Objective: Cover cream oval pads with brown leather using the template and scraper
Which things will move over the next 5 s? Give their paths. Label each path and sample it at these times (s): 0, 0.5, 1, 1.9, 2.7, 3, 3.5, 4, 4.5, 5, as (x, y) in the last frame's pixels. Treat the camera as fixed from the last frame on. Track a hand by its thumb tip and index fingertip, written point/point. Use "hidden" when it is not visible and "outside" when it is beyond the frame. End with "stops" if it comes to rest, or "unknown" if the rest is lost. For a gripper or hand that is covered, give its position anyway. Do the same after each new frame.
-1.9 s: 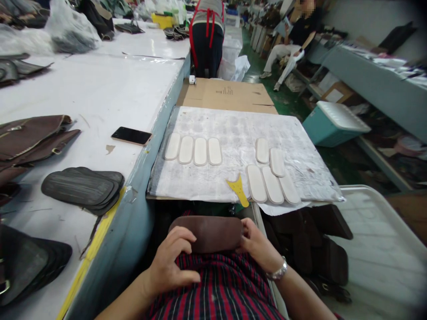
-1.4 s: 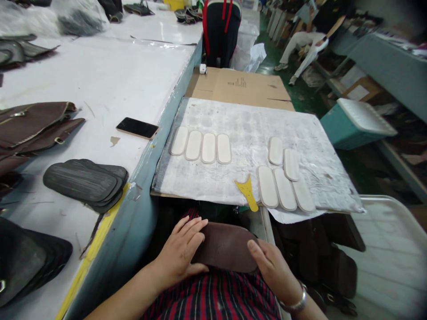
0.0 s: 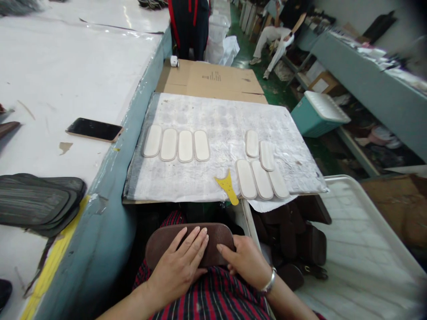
left hand: (207, 270)/(210, 241) (214, 269)/(214, 236) (219, 267)/(221, 236) (217, 268)/(228, 259) (217, 266)/(223, 264) (217, 270)/(225, 263) (218, 259)/(220, 259) (219, 258)/(214, 259) (219, 261)/(213, 260) (167, 249)/(147, 224)
right hand: (220, 244)/(223, 254) (231, 242)/(233, 255) (232, 241)/(233, 255) (232, 251)/(235, 258) (232, 252)/(234, 257) (232, 250)/(234, 256) (228, 243)/(234, 250) (224, 238)/(229, 240) (217, 239)/(222, 216) (200, 246)/(208, 228)

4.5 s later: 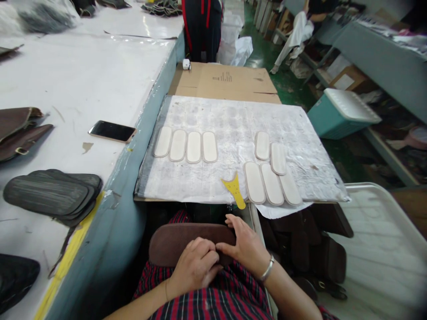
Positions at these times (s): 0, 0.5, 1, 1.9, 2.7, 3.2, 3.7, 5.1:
brown oval leather piece: (192, 242) (191, 246) (187, 254) (161, 258) (177, 253) (187, 251) (193, 249) (192, 252)
left hand: (221, 265)/(215, 264) (171, 247)/(154, 221) (165, 272)/(160, 230) (144, 274)/(149, 232) (92, 274)/(103, 252) (149, 248)/(160, 227) (154, 249)/(159, 229) (192, 274)/(193, 253)
right hand: (220, 243)/(226, 219) (203, 248)/(212, 230) (197, 241)/(210, 235) (165, 237)/(175, 232) unknown

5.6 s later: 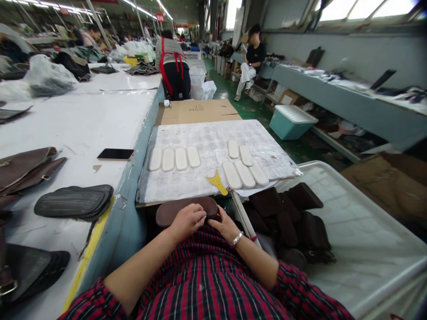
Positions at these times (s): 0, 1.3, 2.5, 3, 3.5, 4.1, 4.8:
brown oval leather piece: (187, 211) (188, 211) (187, 210) (186, 209) (186, 212) (187, 212) (176, 216)
left hand: (205, 217)/(207, 218) (204, 222)/(210, 217) (203, 219)/(208, 215) (200, 224)/(209, 216) (201, 230)/(210, 220) (169, 213)/(164, 201) (152, 219)/(165, 211)
right hand: (209, 221)/(211, 204) (211, 219)/(211, 206) (209, 219)/(210, 208) (208, 218)/(209, 209) (215, 209)/(212, 202) (208, 207)/(208, 200) (174, 227)/(178, 199)

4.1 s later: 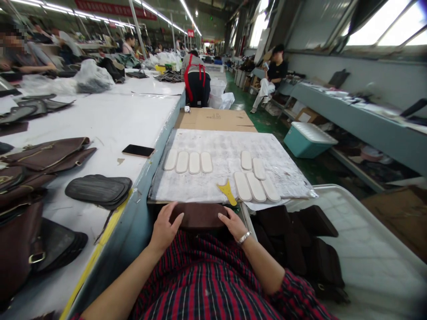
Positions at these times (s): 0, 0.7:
brown oval leather piece: (199, 216) (187, 218)
left hand: (182, 214)/(179, 202) (165, 216)/(177, 211)
right hand: (219, 214)/(219, 207) (184, 228)/(191, 201)

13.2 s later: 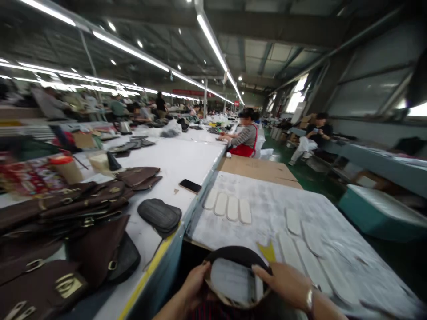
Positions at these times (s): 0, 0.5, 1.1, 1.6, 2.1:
brown oval leather piece: (239, 255) (232, 247) (242, 268) (242, 255) hidden
oval template with metal hinge: (234, 282) (228, 273) (240, 286) (240, 275) (242, 285)
left hand: (210, 258)/(214, 264) (213, 257)/(216, 265) (216, 268)/(218, 257) (228, 252)/(225, 257) (219, 274)/(216, 268)
right hand: (257, 266)/(265, 270) (249, 258)/(252, 262) (278, 294)/(273, 285) (261, 265)/(263, 271) (274, 305)/(271, 285)

